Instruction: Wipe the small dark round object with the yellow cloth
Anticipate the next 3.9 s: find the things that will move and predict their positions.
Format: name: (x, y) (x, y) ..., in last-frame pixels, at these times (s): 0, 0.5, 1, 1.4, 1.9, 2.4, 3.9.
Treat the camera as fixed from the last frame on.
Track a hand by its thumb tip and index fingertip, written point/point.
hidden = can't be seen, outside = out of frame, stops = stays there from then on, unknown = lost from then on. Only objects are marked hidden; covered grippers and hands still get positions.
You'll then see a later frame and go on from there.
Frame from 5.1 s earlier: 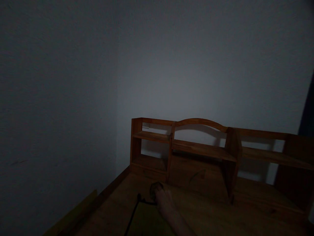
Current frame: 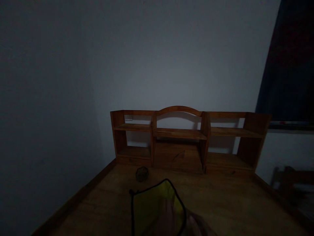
small dark round glass object: (142, 174) (142, 174) (144, 171) (177, 180) (178, 183) (178, 189) (177, 184)
yellow cloth with black trim: hidden hidden (209, 208) (203, 200) (188, 193) (192, 202) (187, 214)

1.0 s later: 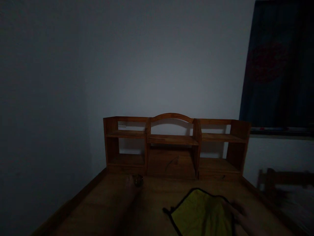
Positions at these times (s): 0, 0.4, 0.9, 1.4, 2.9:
small dark round glass object: (137, 180) (171, 187) (172, 191) (172, 196) (171, 192)
yellow cloth with black trim: (202, 214) (196, 206) (182, 200) (186, 209) (181, 223)
left hand: (143, 181)/(138, 176) (171, 194)/(168, 176) (171, 198)/(171, 182) (173, 198)/(174, 184) (170, 197)/(175, 185)
right hand: (226, 202)/(225, 205) (203, 180)/(202, 182) (186, 190)/(186, 189) (180, 208)/(173, 193) (175, 212)/(171, 198)

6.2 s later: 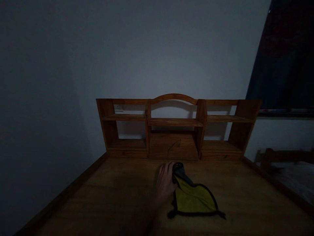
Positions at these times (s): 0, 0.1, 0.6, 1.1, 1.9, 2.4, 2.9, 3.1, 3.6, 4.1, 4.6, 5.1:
yellow cloth with black trim: (192, 195) (193, 196) (193, 195) (192, 194) (185, 196) (184, 198) (183, 188) (184, 193) (185, 194) (185, 194) (184, 194) (184, 197)
left hand: (177, 181)/(177, 164) (176, 181)/(176, 164) (179, 181)/(178, 165) (177, 180)/(177, 165) (171, 177)/(176, 162) (173, 176)/(174, 160) (174, 178)/(177, 162) stops

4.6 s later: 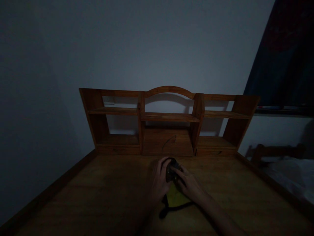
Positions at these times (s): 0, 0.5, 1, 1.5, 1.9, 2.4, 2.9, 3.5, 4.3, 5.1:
yellow cloth with black trim: (178, 193) (177, 196) (179, 192) (179, 195) (178, 193) (179, 197) (179, 199) (173, 207) (179, 194) (179, 194)
right hand: (181, 180)/(171, 167) (180, 182)/(172, 173) (182, 180)/(173, 173) (181, 182)/(173, 168) (181, 180)/(172, 167) (180, 182)/(171, 173) (179, 183)/(172, 173) (178, 185)/(171, 177) (179, 180)/(169, 172) (180, 179)/(171, 175)

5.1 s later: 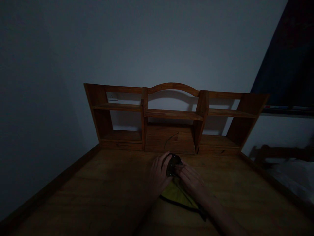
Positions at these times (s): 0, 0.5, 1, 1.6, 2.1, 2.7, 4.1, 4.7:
yellow cloth with black trim: (181, 190) (177, 194) (177, 198) (179, 199) stops
left hand: (171, 170)/(172, 156) (171, 170)/(173, 156) (170, 168)/(171, 156) (173, 172)/(172, 156) (175, 172)/(172, 156) (172, 172)/(179, 161) (175, 175)/(176, 158) (171, 175)/(178, 160)
right hand: (182, 176)/(173, 171) (179, 179)/(172, 170) (177, 178)/(174, 169) (176, 177)/(173, 169) (177, 178)/(172, 170) (174, 178)/(173, 169) (175, 174)/(174, 168) (175, 177)/(173, 169)

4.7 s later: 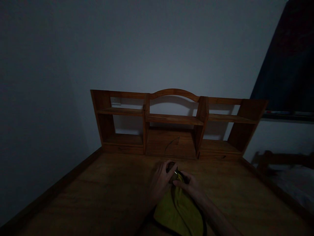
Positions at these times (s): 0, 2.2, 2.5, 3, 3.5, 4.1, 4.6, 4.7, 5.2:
small dark round glass object: (172, 172) hidden (179, 173) (174, 172) (175, 172) (177, 175) (162, 166) (166, 168) (169, 172)
yellow cloth with black trim: (180, 207) hidden (179, 204) (182, 202) (183, 201) (184, 200) (181, 197) (181, 198) (180, 202)
left hand: (172, 180)/(178, 165) (201, 179)/(202, 165) (183, 185)/(181, 163) (177, 181)/(176, 162) (178, 181)/(175, 161) (182, 185)/(175, 162) (158, 157)/(168, 164) (162, 158)/(171, 167) (166, 160)/(172, 168)

